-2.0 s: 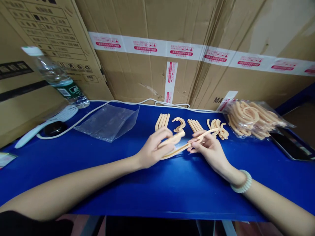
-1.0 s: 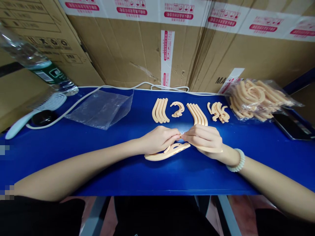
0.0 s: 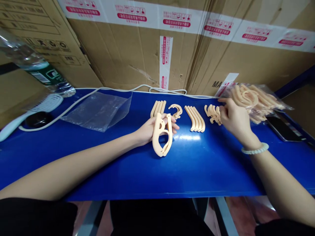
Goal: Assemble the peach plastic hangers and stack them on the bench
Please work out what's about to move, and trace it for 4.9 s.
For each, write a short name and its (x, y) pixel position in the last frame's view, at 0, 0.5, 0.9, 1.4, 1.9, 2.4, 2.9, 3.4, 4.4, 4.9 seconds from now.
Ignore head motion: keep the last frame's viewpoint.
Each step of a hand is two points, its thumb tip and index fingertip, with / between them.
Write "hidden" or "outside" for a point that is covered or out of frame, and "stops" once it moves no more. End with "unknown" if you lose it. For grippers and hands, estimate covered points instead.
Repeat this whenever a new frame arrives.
peach plastic hanger arm: (170, 134) (172, 131) (182, 125) (193, 124) (201, 128) (190, 111) (188, 111) (191, 113) stops
peach plastic hanger arm: (156, 134) (157, 136) (161, 130) (159, 125) (157, 127) (157, 124) (157, 122) (170, 122) (172, 137) (168, 136)
peach plastic hanger hook: (164, 132) (166, 131) (171, 125) (175, 122) (171, 121) (172, 118) (171, 117) (184, 141) (172, 151) (167, 156)
small peach hanger clip: (162, 123) (162, 124) (164, 118) (162, 119) (157, 114) (157, 113) (158, 113) (168, 123) (192, 148) (183, 143)
left hand: (172, 118)/(174, 122) (172, 118)/(176, 118) (168, 116)/(175, 121) (173, 126)/(172, 134) (167, 118)/(165, 132) (167, 115)/(166, 128) (165, 122)/(165, 123) (171, 125)/(174, 124) (175, 136)/(169, 136) (175, 134)/(168, 139)
right hand: (219, 110)/(216, 103) (175, 150)/(172, 153) (179, 140)/(176, 144) (181, 134)/(183, 140) (184, 135)/(184, 142) (195, 125)/(188, 128) (191, 126)/(185, 124) (184, 142)/(177, 125) (181, 138)/(183, 148) (184, 143)/(186, 150)

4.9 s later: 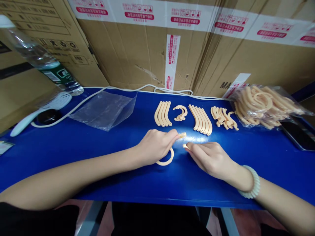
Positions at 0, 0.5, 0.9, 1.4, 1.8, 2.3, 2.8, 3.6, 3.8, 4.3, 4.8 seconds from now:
peach plastic hanger arm: (172, 139) (165, 134) (164, 136) (165, 129) (161, 132) (161, 126) (153, 132) (154, 111) (152, 109) stops
peach plastic hanger hook: (170, 160) (171, 143) (173, 140) (178, 117) (182, 123) (191, 127) (191, 129) (200, 108) (193, 100) (182, 108) (185, 110)
small peach hanger clip: (188, 147) (228, 111) (225, 119) hidden hidden hidden hidden hidden hidden hidden hidden
left hand: (179, 138)/(172, 142) (176, 125)/(175, 131) (173, 121)/(172, 125) (172, 111)/(169, 112) (163, 118)/(158, 110) (172, 144)/(173, 145) (172, 144)/(168, 146) (152, 124)/(158, 123) (155, 126)/(158, 123) (169, 145)/(175, 124) (166, 141)/(173, 120)
right hand: (189, 148)/(191, 155) (227, 110)/(223, 112) (230, 117)/(223, 119) (184, 146)/(177, 133) (176, 143)/(174, 139) (178, 144)/(177, 143) (176, 146)/(175, 144) (190, 120)/(189, 118) (187, 116)/(184, 114) (188, 115)/(183, 107) (226, 120)/(220, 113)

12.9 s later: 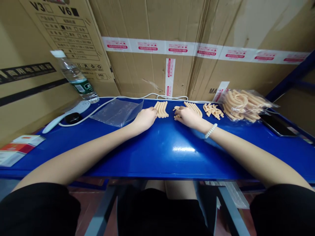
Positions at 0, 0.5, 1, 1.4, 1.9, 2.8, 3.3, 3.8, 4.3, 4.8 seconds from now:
peach plastic hanger arm: (155, 108) (155, 108) (152, 108) (172, 105) (175, 115) (165, 124) (165, 125) (166, 126) (167, 124) (169, 119)
peach plastic hanger hook: (178, 108) (178, 105) (179, 106) (183, 107) (181, 119) (191, 116) stops
left hand: (155, 115)/(155, 115) (150, 116)/(155, 117) (152, 115)/(156, 115) (174, 119)/(176, 119) (180, 129)/(173, 120) (179, 130)/(175, 128) (181, 131)/(176, 130) (180, 130)/(176, 131) (183, 132)/(176, 132) (182, 131)/(177, 124)
right hand: (176, 118)/(176, 117) (181, 114)/(175, 111) (180, 110)/(178, 107) (190, 114)/(190, 110) (187, 123)/(186, 123) (184, 128)/(185, 126) (184, 127)/(185, 126) (184, 127)/(184, 126) (181, 129)/(185, 127) (180, 128)/(183, 127)

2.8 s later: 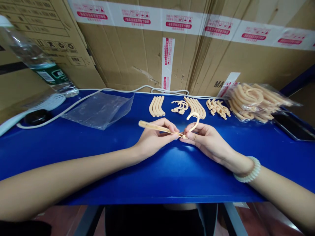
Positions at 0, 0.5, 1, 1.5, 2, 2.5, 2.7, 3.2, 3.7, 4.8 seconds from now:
peach plastic hanger arm: (190, 106) (190, 106) (190, 106) (190, 106) (190, 106) (190, 106) (191, 106) (195, 109) (196, 112) (202, 120)
peach plastic hanger arm: (160, 128) (160, 131) (160, 132) (163, 129) (165, 121) (155, 117) (154, 117) (155, 118) (157, 123) (163, 121)
peach plastic hanger hook: (196, 118) (196, 117) (193, 117) (193, 120) (195, 119) (186, 110) (183, 109) (176, 113) (175, 122) (177, 118)
left hand: (179, 136)/(173, 134) (181, 137)/(175, 137) (181, 137)/(174, 138) (184, 140)/(175, 139) (183, 138)/(176, 127) (181, 132)/(178, 126) (180, 131)/(178, 126) (182, 133)/(177, 127) (181, 137)/(178, 132) (183, 140)/(175, 134)
right hand: (185, 135)/(187, 131) (186, 133)/(187, 131) (186, 134)/(186, 130) (182, 136)/(187, 132) (180, 136)/(185, 132) (195, 118)/(188, 113) (194, 117)/(190, 117) (209, 108)/(204, 108) (192, 129)/(191, 115) (184, 138)/(187, 132)

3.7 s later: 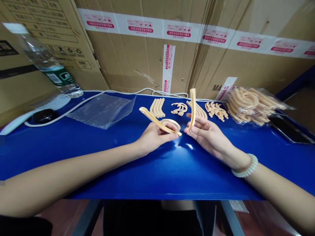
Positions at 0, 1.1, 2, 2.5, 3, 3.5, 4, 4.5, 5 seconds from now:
peach plastic hanger arm: (193, 113) (199, 120) (195, 136) (194, 126) (195, 127) stops
peach plastic hanger arm: (157, 123) (163, 121) (166, 134) (168, 123) (167, 123) stops
peach plastic hanger hook: (174, 123) (176, 118) (182, 119) (180, 112) stops
left hand: (180, 137)/(177, 132) (182, 140)/(174, 134) (154, 132)/(153, 131) (158, 121)/(157, 122) (154, 121)/(156, 122) (147, 114)/(151, 113) (146, 116)/(151, 115) stops
right hand: (190, 129)/(189, 116) (182, 137)/(185, 132) (207, 136)/(207, 135) (205, 129)/(207, 129) (207, 130)/(210, 131) (212, 131)/(215, 130) (213, 127)/(217, 129) stops

